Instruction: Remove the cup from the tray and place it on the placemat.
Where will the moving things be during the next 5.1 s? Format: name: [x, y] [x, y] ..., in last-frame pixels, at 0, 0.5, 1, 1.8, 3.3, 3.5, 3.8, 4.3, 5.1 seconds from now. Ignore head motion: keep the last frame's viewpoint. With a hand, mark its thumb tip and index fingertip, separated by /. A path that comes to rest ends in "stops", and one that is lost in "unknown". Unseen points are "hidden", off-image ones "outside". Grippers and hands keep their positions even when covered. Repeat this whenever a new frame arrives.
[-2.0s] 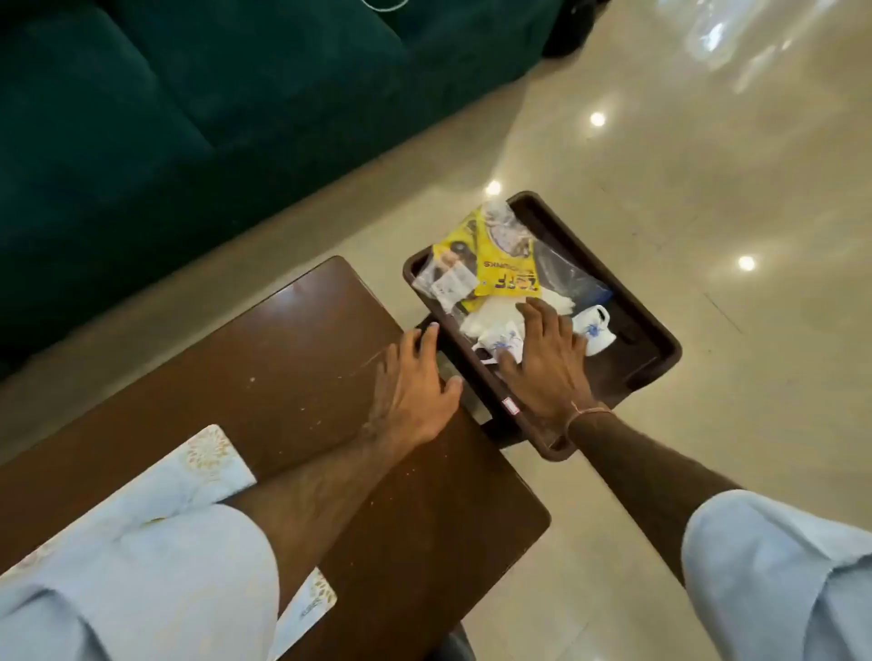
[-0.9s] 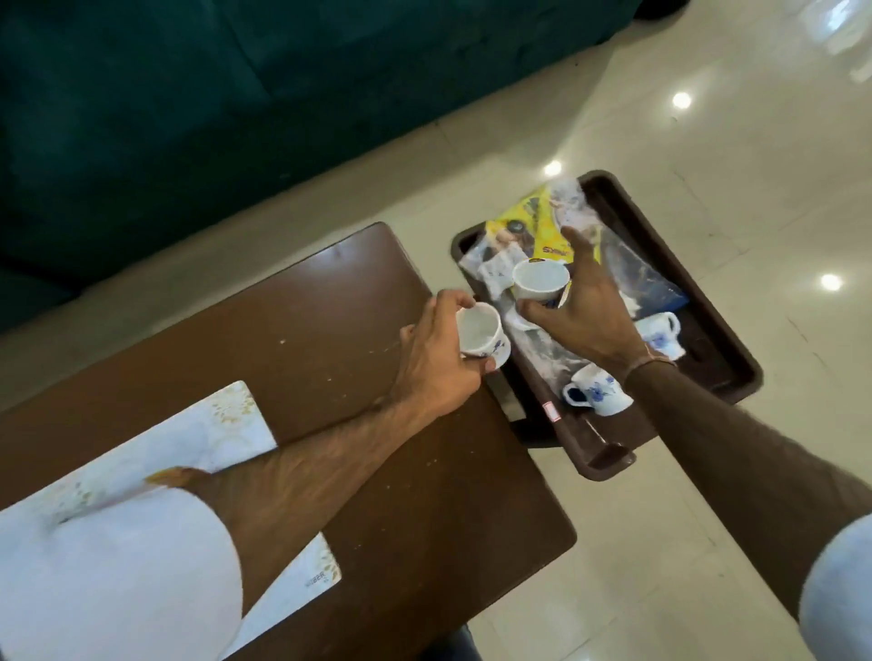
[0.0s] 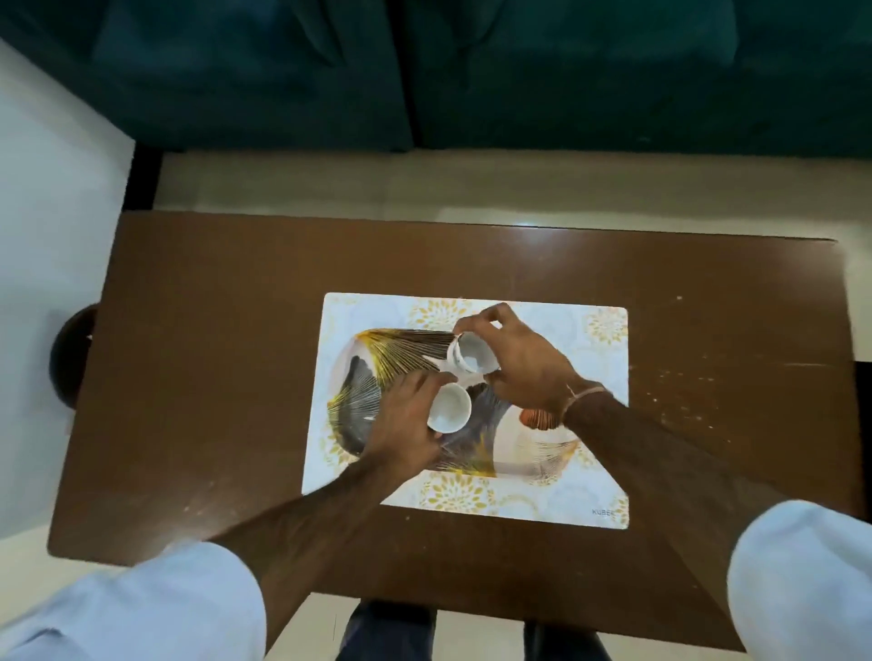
white cup with blue flowers: [448, 408] [435, 415] [436, 419] stops
white cup with blue flowers: [473, 354] [442, 365] hidden hidden [441, 366] [441, 366] [441, 366] [441, 366] [431, 371]
white cup with blue flowers: outside outside outside outside [632, 387] [534, 407] [514, 416] [480, 431] [477, 425]
white cup with blue flowers: outside outside outside outside [715, 350] [586, 354] [497, 369] [483, 378] [481, 371]
left hand: [456, 435]/[450, 380] [438, 443]/[421, 380] [492, 354]/[492, 319] outside [678, 389]/[617, 360] [566, 402]/[518, 393] unknown
right hand: [487, 384]/[460, 330] [462, 390]/[414, 355] [524, 359]/[527, 289] outside [679, 358]/[702, 319] [558, 371]/[581, 330] [472, 397]/[502, 347] [458, 403]/[487, 350] [483, 411]/[474, 385]

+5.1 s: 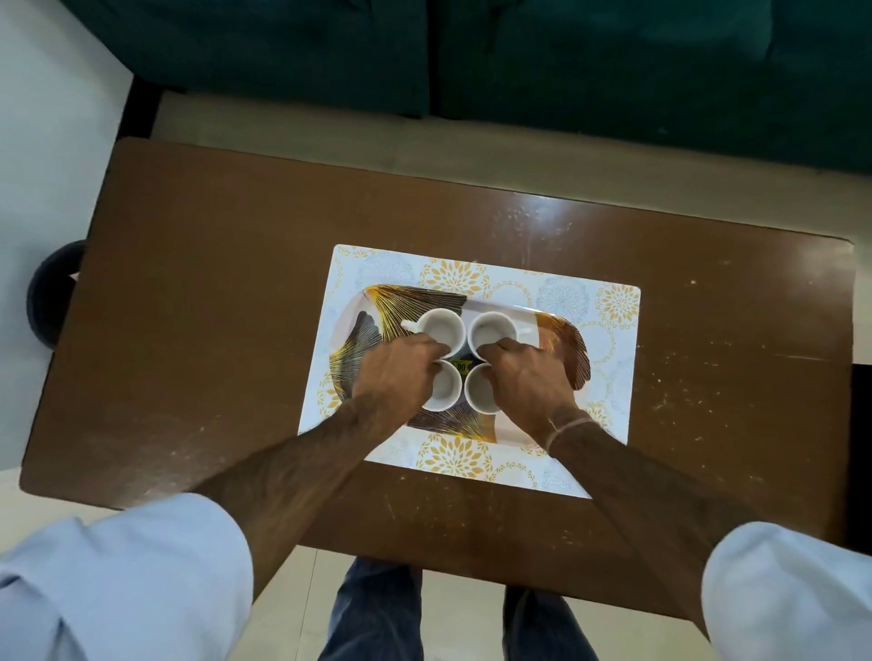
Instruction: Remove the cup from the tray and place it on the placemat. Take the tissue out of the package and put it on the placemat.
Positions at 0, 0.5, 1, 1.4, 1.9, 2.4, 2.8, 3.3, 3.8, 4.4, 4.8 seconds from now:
left hand: [440, 361]/[450, 341] [441, 364]/[452, 343] [462, 363]/[454, 319] [653, 327]/[649, 267] outside outside outside outside outside outside outside
right hand: [490, 375]/[483, 349] [488, 382]/[483, 358] [490, 383]/[509, 338] [676, 331]/[702, 295] outside outside outside outside outside outside outside

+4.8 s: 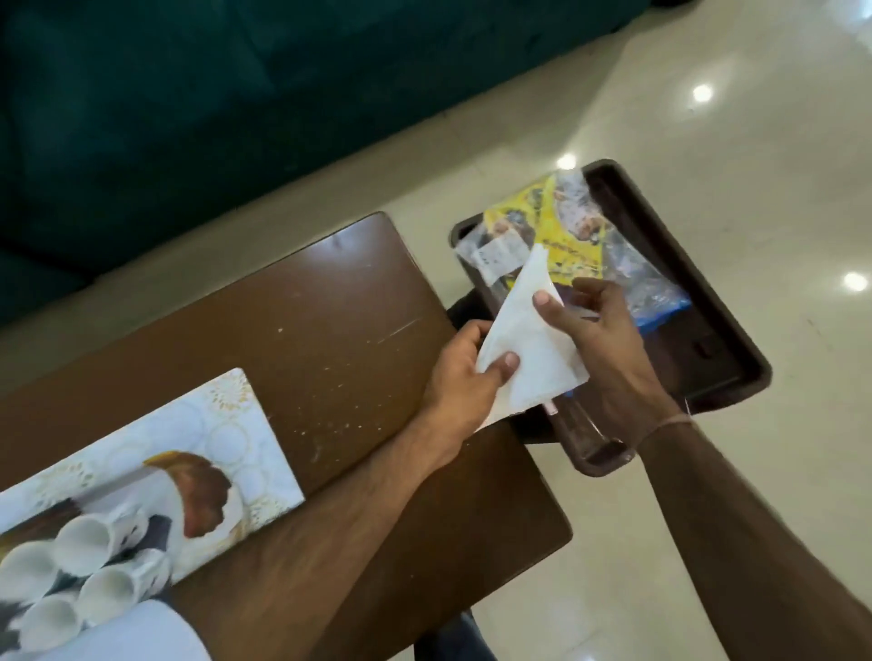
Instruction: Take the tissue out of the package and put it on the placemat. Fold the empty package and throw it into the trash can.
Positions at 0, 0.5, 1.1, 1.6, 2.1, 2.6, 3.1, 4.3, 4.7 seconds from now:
folded white tissue: [531, 343] [325, 453] [230, 553] [217, 566] [222, 527] stops
yellow Zoff soya chunks packet: [572, 228] [572, 228] [572, 228] [572, 228] [572, 228] [572, 228] [572, 228] [572, 228] [589, 241]
yellow Zoff soya chunks packet: [514, 225] [514, 225] [514, 225] [514, 225] [514, 225] [514, 225] [514, 225] [514, 225] [535, 253]
left hand: [515, 352]/[509, 337] [300, 483]/[295, 480] [189, 606]/[172, 617] [161, 614]/[155, 633] outside [162, 450]/[153, 427] [456, 315]/[430, 270] [643, 297]/[631, 284] [489, 202]/[499, 191]
right hand: [538, 295]/[564, 287] [303, 418]/[322, 405] [217, 518]/[253, 496] [204, 534]/[244, 500] [240, 471]/[275, 453] [334, 384]/[356, 371] [481, 302]/[492, 292] [608, 281]/[605, 288] unknown

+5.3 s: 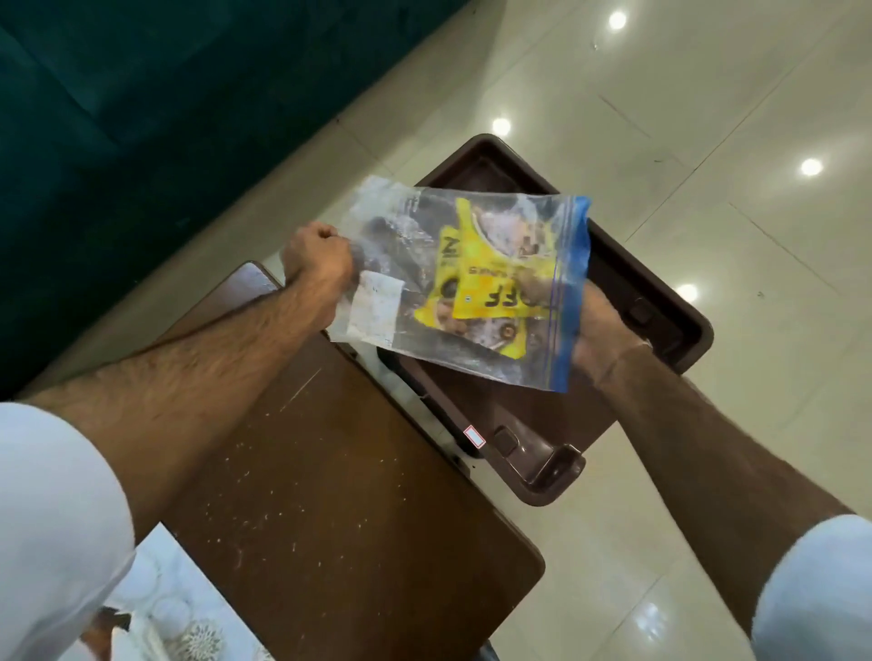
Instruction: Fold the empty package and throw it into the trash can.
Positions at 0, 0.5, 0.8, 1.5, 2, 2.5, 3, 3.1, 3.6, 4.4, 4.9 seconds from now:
clear zip bag with blue seal: [466, 284] [407, 280] [405, 280] [367, 288] [86, 103] hidden hidden hidden hidden hidden hidden
yellow Zoff soya chunks packet: [504, 262] [587, 312] [547, 335] [547, 335] [547, 335] hidden hidden hidden hidden hidden hidden
yellow Zoff soya chunks packet: [466, 311] [559, 365] [563, 372] [563, 372] [563, 372] hidden hidden hidden hidden hidden hidden
left hand: [332, 250]/[344, 237] [241, 265]/[256, 297] [370, 358]/[373, 372] [318, 331]/[312, 297] outside unknown
right hand: [524, 291]/[508, 273] [619, 335]/[638, 306] [465, 228]/[465, 184] [420, 249]/[429, 252] [243, 34]/outside unknown

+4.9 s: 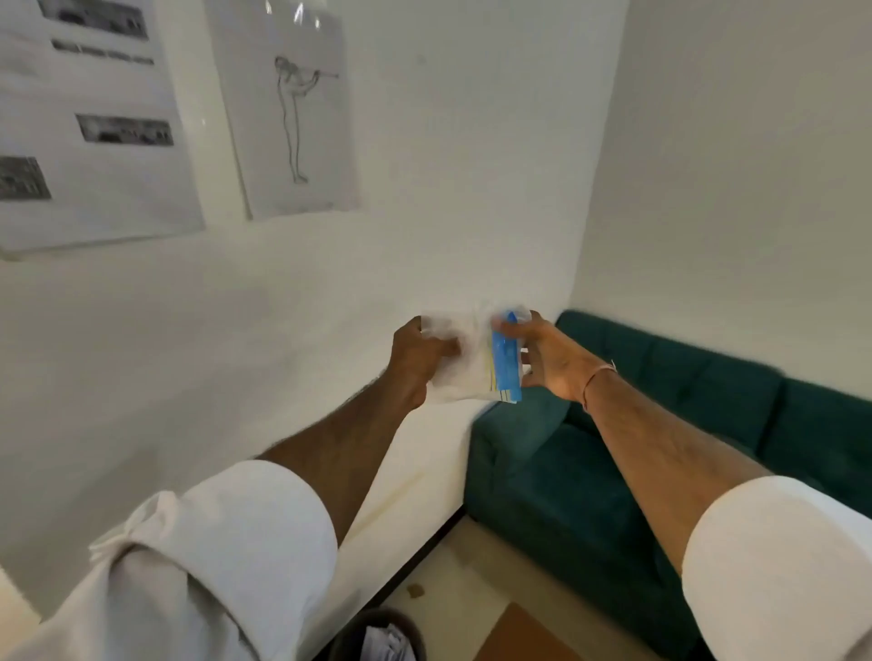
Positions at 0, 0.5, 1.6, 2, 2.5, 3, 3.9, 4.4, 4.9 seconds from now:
clear zip bag with blue seal: [471, 354] [369, 518] outside outside outside hidden hidden hidden hidden
left hand: [459, 353]/[452, 331] [362, 518]/[334, 514] outside [372, 583]/[361, 561] [415, 434]/[399, 405] [531, 299]/[504, 250] outside outside unknown
right hand: [492, 319]/[494, 322] [392, 520]/[391, 505] outside/[389, 651] [391, 578]/[403, 561] [440, 431]/[463, 404] [586, 285]/[623, 247] outside outside unknown

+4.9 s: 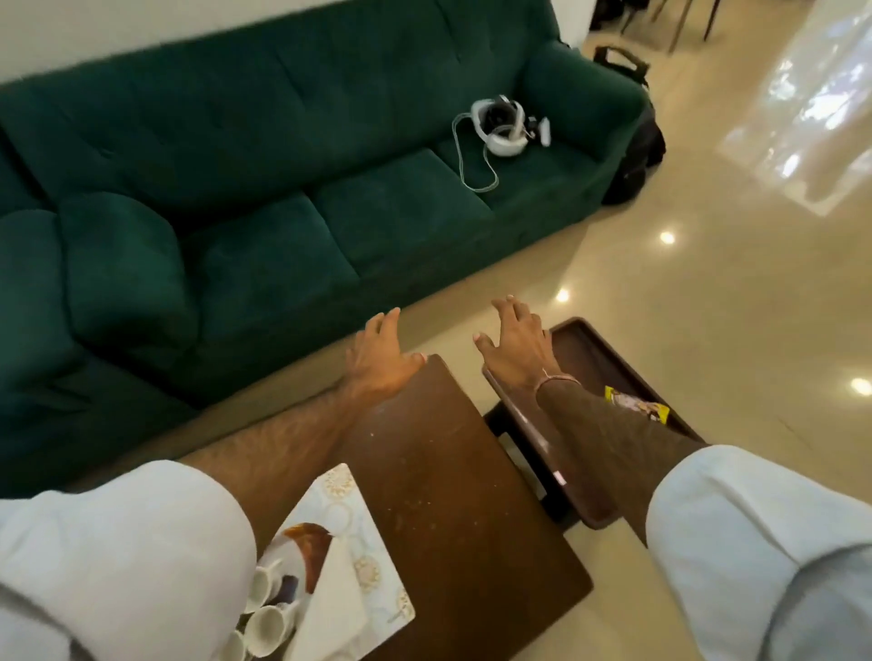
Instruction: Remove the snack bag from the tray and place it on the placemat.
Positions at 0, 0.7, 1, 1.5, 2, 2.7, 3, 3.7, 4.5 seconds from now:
yellow Zoff soya chunks packet: [638, 405] [629, 415] [633, 415] [631, 394] [586, 369] [394, 457] [329, 543] [295, 596] [286, 594]
yellow Zoff soya chunks packet: hidden [611, 449] [617, 448] [604, 411] [536, 380] [311, 465] [189, 543] outside outside
left hand: [424, 355]/[394, 308] [578, 414]/[569, 407] [599, 429]/[595, 422] [602, 414]/[597, 395] [534, 404]/[526, 379] [319, 495]/[317, 472] [204, 575]/[202, 549] outside outside
right hand: [478, 333]/[494, 302] [637, 416]/[670, 414] [638, 416]/[668, 417] [630, 404]/[635, 401] [593, 375]/[598, 372] [408, 428]/[408, 429] [325, 518]/[344, 512] [289, 588]/[302, 552] [287, 575]/[284, 544]

